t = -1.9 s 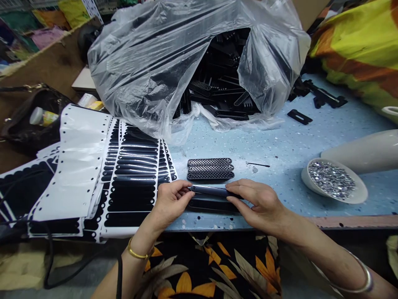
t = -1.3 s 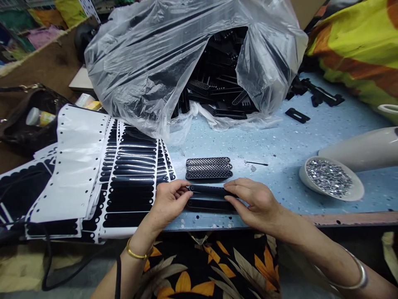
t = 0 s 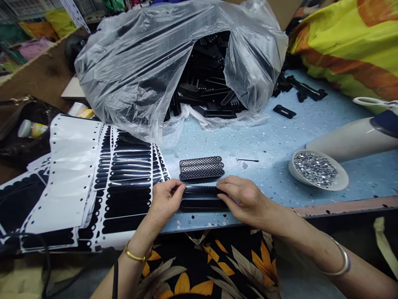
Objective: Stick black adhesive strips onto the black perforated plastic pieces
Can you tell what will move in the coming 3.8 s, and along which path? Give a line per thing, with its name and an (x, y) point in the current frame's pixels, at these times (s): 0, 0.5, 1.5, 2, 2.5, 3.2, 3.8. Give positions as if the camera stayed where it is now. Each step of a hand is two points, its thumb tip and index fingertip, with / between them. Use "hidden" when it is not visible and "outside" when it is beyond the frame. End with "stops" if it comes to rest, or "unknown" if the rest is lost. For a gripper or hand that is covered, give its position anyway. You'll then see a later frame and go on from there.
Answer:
right hand: (222, 190)/(216, 196) (221, 190)/(215, 194) (222, 193)/(213, 191) (222, 192)/(214, 187) (242, 186)/(236, 186) (231, 180)/(233, 189) (225, 179)/(226, 185)

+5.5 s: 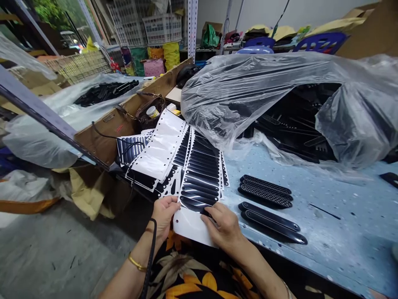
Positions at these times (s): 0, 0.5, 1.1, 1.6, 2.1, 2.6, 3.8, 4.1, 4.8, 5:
black adhesive strip: (194, 207) (191, 198) (281, 215) (274, 234) (298, 224) (283, 212) (283, 207) (275, 204) (269, 202) (268, 202)
black perforated plastic piece: (264, 196) (264, 196) (264, 196) (264, 196) (264, 196) (264, 196) (264, 204) stops
left hand: (185, 204)/(181, 202) (191, 201)/(191, 201) (180, 200)/(178, 195) (251, 203)/(240, 214) (280, 203)/(259, 206) (275, 195)/(259, 200) (246, 198)/(249, 192) stops
right hand: (205, 213)/(203, 211) (187, 199)/(192, 204) (314, 221)/(315, 215) (331, 270)/(315, 263) (335, 245)/(328, 233) (308, 225)/(293, 223) (305, 217)/(299, 211) (297, 213)/(291, 206) (289, 210)/(283, 210) (287, 211)/(282, 212)

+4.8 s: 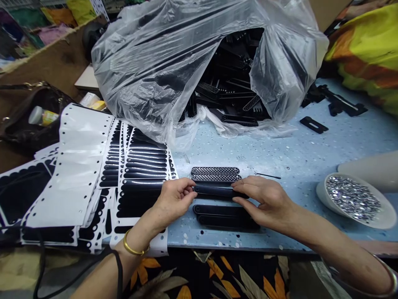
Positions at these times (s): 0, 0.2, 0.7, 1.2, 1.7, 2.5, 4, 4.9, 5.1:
left hand: (195, 192)/(199, 189) (195, 193)/(199, 189) (196, 188)/(198, 189) (197, 184)/(195, 192) (199, 186)/(197, 193) (201, 187)/(198, 193) (200, 191)/(200, 194) (208, 191)/(198, 194) (185, 189)/(184, 194)
right hand: (236, 193)/(231, 194) (235, 193)/(231, 196) (235, 193)/(233, 197) (235, 194)/(232, 196) (236, 196)/(230, 196) (239, 198)/(231, 193) (223, 189)/(229, 193) (243, 195)/(242, 204) (247, 195)/(247, 206)

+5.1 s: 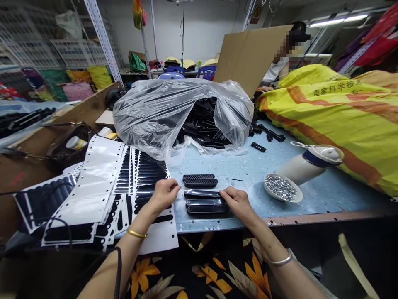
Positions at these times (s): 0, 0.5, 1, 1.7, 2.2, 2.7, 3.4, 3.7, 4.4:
black adhesive strip: hidden (159, 207) (153, 209) (143, 208) (205, 201) (206, 198) (208, 181) (215, 182) (210, 184)
white sheet of black adhesive strips: (153, 196) (159, 195) (157, 198) (154, 200) (144, 197) stops
left hand: (180, 187)/(179, 192) (137, 204)/(134, 203) (141, 212)/(140, 213) (132, 213)/(134, 211) (146, 197)/(149, 203) (189, 188)/(182, 198) (190, 182)/(188, 185) (185, 188)/(189, 189) (187, 189)/(188, 189)
right hand: (220, 189)/(222, 199) (176, 226)/(171, 226) (159, 217)/(156, 219) (158, 203)/(156, 213) (216, 200)/(211, 196) (231, 203)/(225, 194) (226, 186)/(221, 187) (224, 189)/(220, 189) (220, 186)/(214, 184)

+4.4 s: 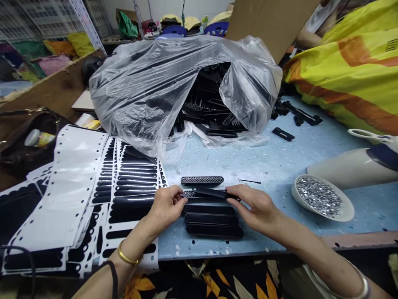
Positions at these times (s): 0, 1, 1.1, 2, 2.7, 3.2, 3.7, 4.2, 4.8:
black adhesive strip: (217, 194) (204, 194) (204, 195) (204, 195) (204, 194) (205, 195) stops
right hand: (230, 196)/(222, 193) (218, 197)/(216, 200) (217, 197)/(217, 201) (219, 196)/(220, 204) (221, 196)/(220, 204) (221, 196)/(220, 204) (220, 196)/(214, 195) (224, 197)/(215, 194) (217, 195)/(223, 193)

